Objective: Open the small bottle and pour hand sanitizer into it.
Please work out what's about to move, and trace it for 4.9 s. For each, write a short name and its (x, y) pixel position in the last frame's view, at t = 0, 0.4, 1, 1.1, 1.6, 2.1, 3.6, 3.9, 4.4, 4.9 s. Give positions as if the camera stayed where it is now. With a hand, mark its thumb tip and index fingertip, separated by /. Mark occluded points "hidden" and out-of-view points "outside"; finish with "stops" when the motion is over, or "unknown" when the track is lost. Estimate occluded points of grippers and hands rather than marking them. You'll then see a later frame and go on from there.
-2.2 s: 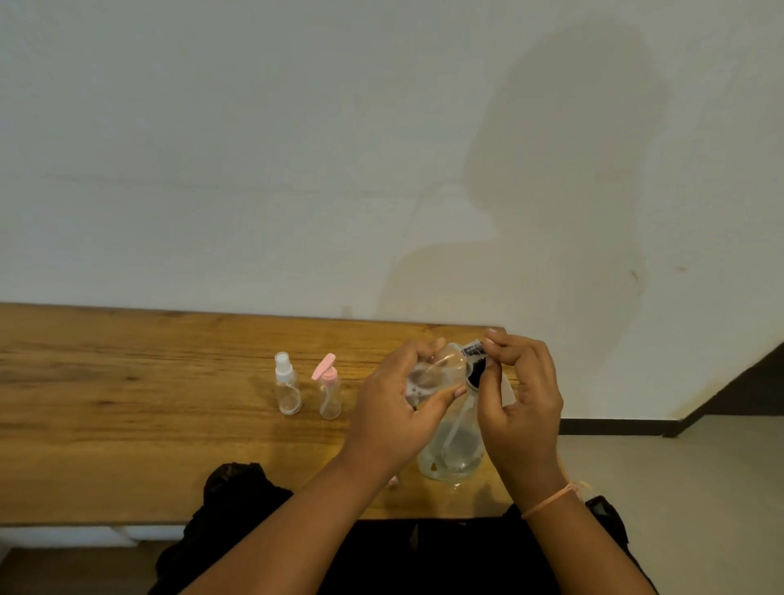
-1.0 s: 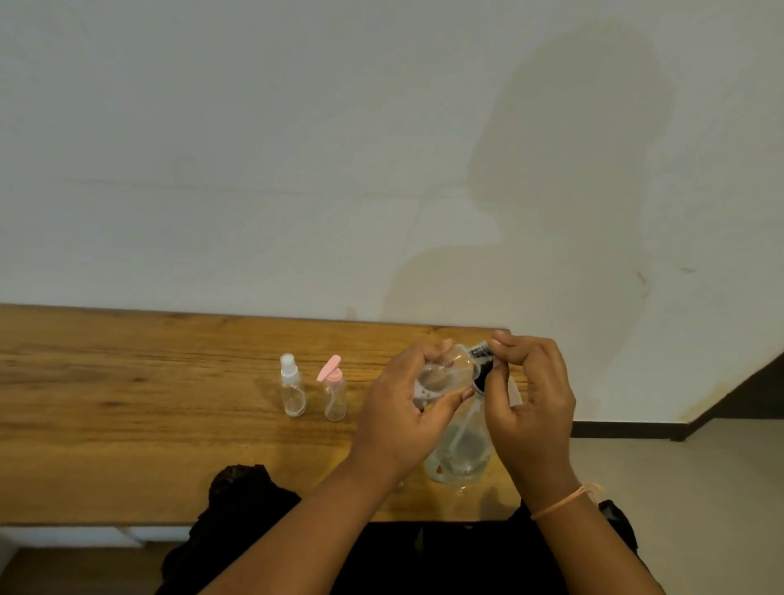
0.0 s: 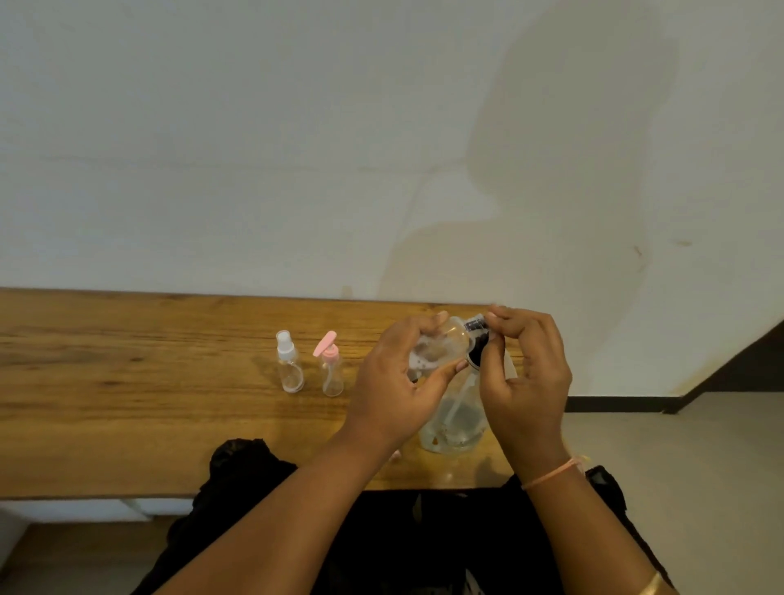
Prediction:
left hand: (470, 359)/(451, 314) (462, 357)/(450, 331) (463, 359)/(450, 326) (464, 361)/(452, 325) (462, 360)/(449, 322) stops

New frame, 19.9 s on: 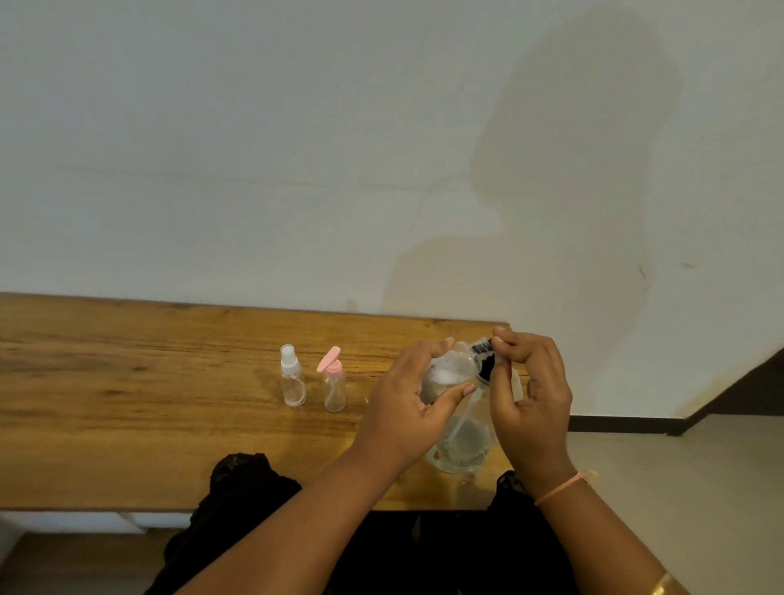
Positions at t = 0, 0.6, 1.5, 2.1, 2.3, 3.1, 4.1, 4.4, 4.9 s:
right hand: (505, 352)/(491, 345) (508, 354)/(496, 344) (512, 347)/(497, 335) (513, 349)/(499, 338) stops

